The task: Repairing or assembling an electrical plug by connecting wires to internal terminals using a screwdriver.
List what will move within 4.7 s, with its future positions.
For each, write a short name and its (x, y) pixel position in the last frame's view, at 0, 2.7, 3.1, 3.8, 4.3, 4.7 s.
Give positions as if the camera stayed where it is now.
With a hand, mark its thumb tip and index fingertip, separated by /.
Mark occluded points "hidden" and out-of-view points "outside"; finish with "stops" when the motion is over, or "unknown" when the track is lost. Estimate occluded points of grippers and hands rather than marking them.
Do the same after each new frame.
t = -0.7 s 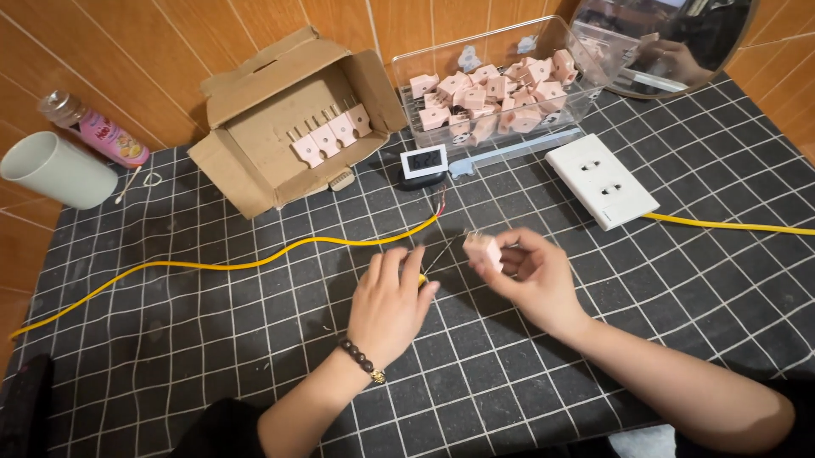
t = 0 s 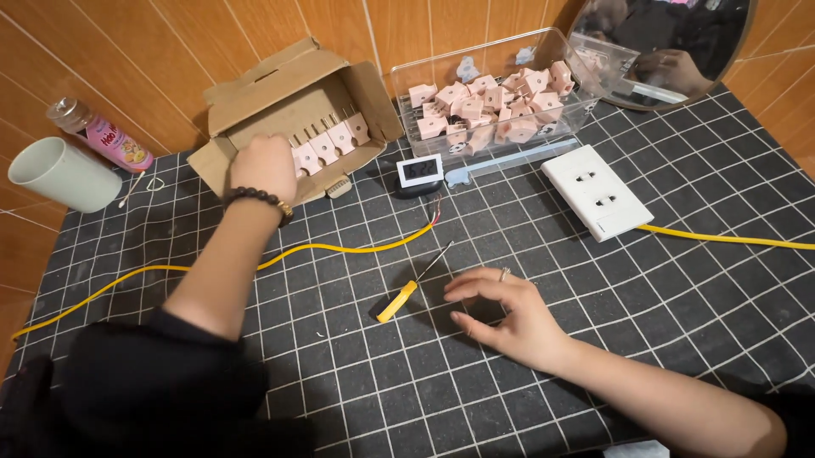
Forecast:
pink plug housing: hidden (450, 179) (480, 239) (493, 234) (487, 243) (486, 248)
right hand: (454, 316)/(446, 298) (456, 194)/(443, 162) (515, 236)/(490, 228) (511, 237)/(482, 213) (504, 250)/(472, 233) (500, 260)/(470, 236)

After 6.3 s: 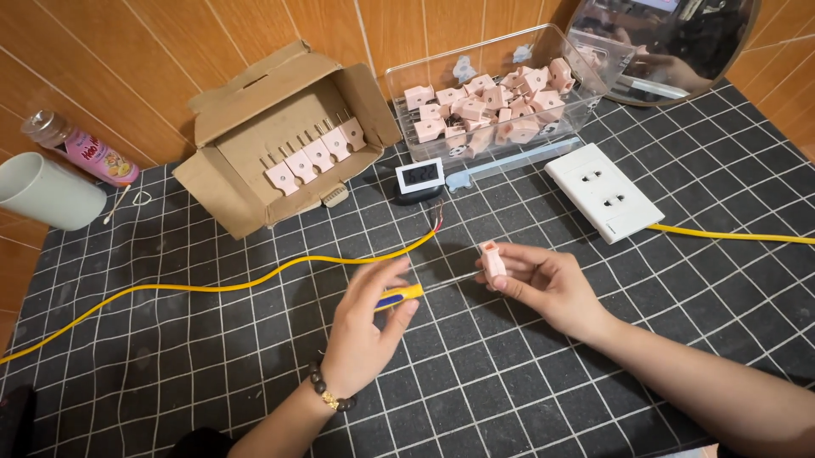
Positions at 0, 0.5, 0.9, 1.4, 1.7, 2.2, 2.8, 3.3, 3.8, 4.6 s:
left hand: (407, 302)/(407, 269) (404, 303)/(415, 282) (403, 300)/(412, 280) (401, 299)/(414, 285) (400, 299)/(415, 285) (414, 306)/(414, 279) (400, 297)/(408, 288) (410, 307)/(410, 281) (406, 303)/(413, 287) (396, 298)/(406, 289)
right hand: (496, 289)/(483, 247) (497, 286)/(483, 247) (495, 286)/(480, 252) (495, 283)/(480, 252) (495, 283)/(478, 255) (495, 281)/(480, 256) (492, 287)/(480, 267) (490, 287)/(481, 266) (491, 287)/(482, 266) (499, 278)/(502, 256)

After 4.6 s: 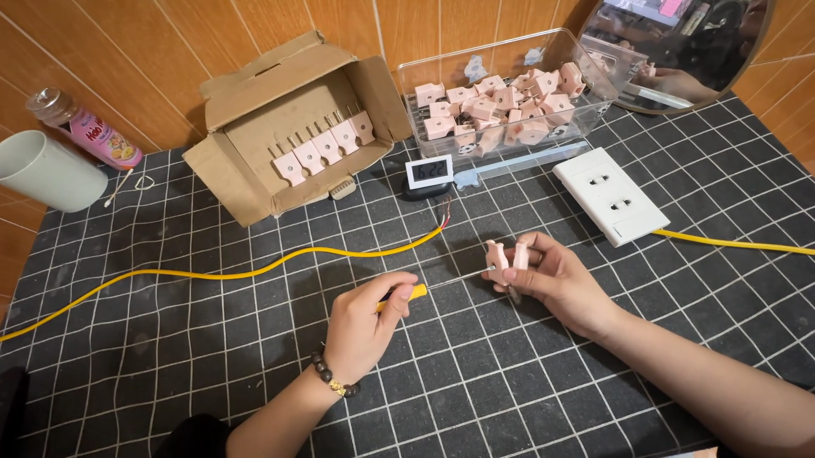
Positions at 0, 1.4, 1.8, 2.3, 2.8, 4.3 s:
pink plug housing: (503, 260) (493, 271) (493, 271) (496, 271) (522, 228) (522, 228)
metal plug prong: hidden (525, 261) (525, 261) (525, 261) (525, 261) (514, 276)
metal plug prong: (514, 295) (530, 311) stops
right hand: (508, 275)/(512, 254) (540, 302)/(545, 295) (526, 281)/(522, 254) (505, 294)/(498, 242) (528, 244)/(534, 203) (521, 284)/(513, 276)

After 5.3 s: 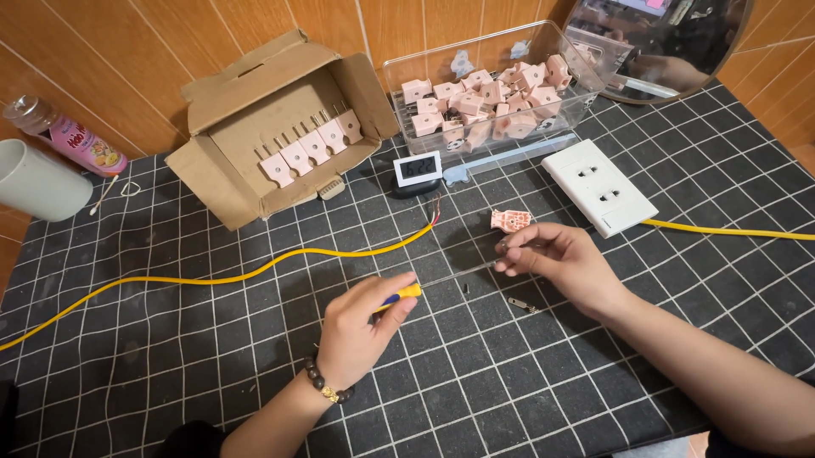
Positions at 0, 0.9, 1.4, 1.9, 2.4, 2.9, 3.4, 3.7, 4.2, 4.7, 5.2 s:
yellow and blue screwdriver: (404, 294) (409, 298) (413, 296) (412, 305) (414, 298) (413, 300) (412, 297) (416, 305) (406, 297) stops
metal plug prong: (502, 254) (500, 269) (505, 267) (503, 266) (503, 263) (505, 262) (505, 260) (504, 262) (511, 256) (499, 271) (506, 273)
left hand: (412, 303)/(412, 276) (418, 310)/(434, 292) (412, 303)/(425, 284) (408, 303)/(419, 286) (424, 312)/(425, 277) (425, 310)/(424, 287) (415, 302)/(429, 286) (413, 307)/(422, 288) (401, 291)/(412, 281) stops
right hand: (510, 257)/(503, 251) (507, 274)/(498, 267) (509, 274)/(500, 263) (508, 273)/(499, 263) (507, 268)/(499, 263) (508, 268)/(499, 263) (509, 267)/(501, 261) (506, 270)/(499, 266) (511, 270)/(505, 260) (508, 282)/(499, 264) (522, 321)/(523, 310)

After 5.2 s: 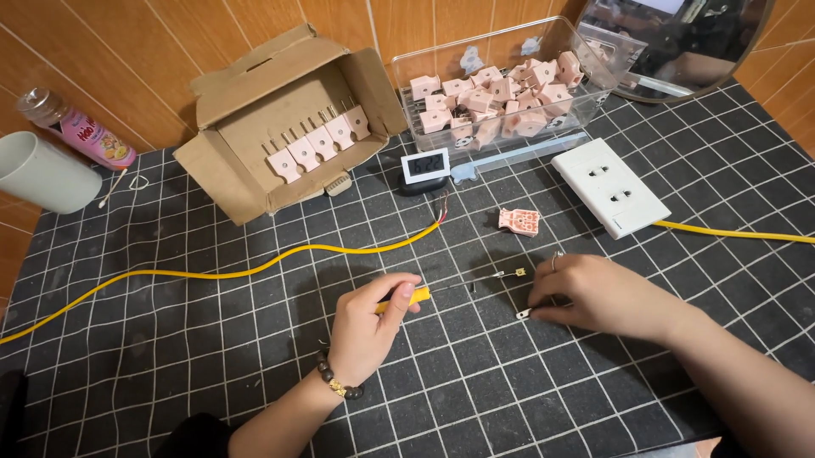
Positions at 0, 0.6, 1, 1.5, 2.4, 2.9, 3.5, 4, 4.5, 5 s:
yellow and blue screwdriver: (413, 296) (413, 293) (411, 286) (417, 297) (420, 306) (419, 297) (420, 299) (400, 272) (404, 281) (404, 281)
yellow cable with stripped wire ends: (238, 272) (238, 272) (238, 272) (238, 272) (238, 272) (238, 272) (238, 272) (238, 272) (238, 272) (243, 317)
metal plug prong: (525, 313) (534, 245) (527, 255) (520, 267) (516, 265) (513, 268) (512, 268) (516, 264) (515, 262) (516, 257)
left hand: (408, 289)/(419, 282) (421, 298)/(425, 277) (421, 295)/(429, 283) (426, 303)/(439, 295) (421, 305)/(432, 289) (427, 302)/(433, 280) (424, 298)/(433, 284) (408, 278)/(411, 263) (418, 283)/(408, 259) (398, 278)/(415, 261)
right hand: (532, 320)/(532, 309) (541, 250)/(528, 246) (532, 261)/(520, 261) (525, 270)/(515, 269) (521, 278)/(515, 271) (520, 274)/(513, 268) (520, 273)/(514, 267) (513, 265)/(511, 257) (515, 262)/(512, 256) (518, 260)/(515, 254)

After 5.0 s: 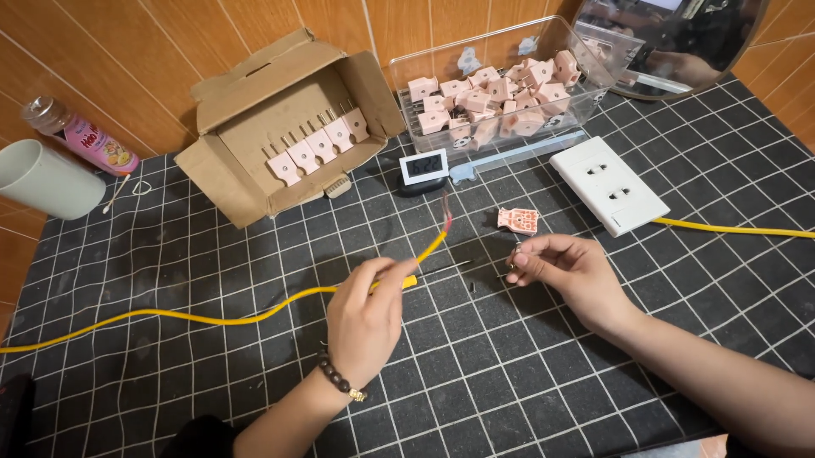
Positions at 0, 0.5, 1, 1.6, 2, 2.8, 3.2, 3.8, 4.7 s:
yellow and blue screwdriver: (405, 282) (405, 282) (405, 282) (405, 282) (405, 282) (402, 284) (418, 298) (415, 309) (431, 321)
yellow cable with stripped wire ends: (242, 321) (249, 317) (258, 324) (261, 326) (262, 327) (260, 336) (264, 330) stops
metal plug prong: (513, 257) (516, 256) (507, 282) (508, 291) (512, 291) (511, 269) (518, 264) (510, 274) (511, 270)
left hand: (396, 280)/(412, 263) (426, 304)/(432, 291) (441, 320)/(458, 309) (440, 329)/(457, 316) (446, 333)/(460, 321) (393, 298)/(409, 265) (425, 308)/(428, 286) (416, 307)/(425, 298) (438, 332)/(446, 307)
right hand: (516, 260)/(512, 254) (523, 258)/(517, 253) (514, 283)/(505, 282) (515, 289)/(507, 285) (517, 290)/(509, 288) (513, 267)/(508, 272) (518, 260)/(516, 263) (514, 273)/(508, 274) (517, 270)/(513, 270)

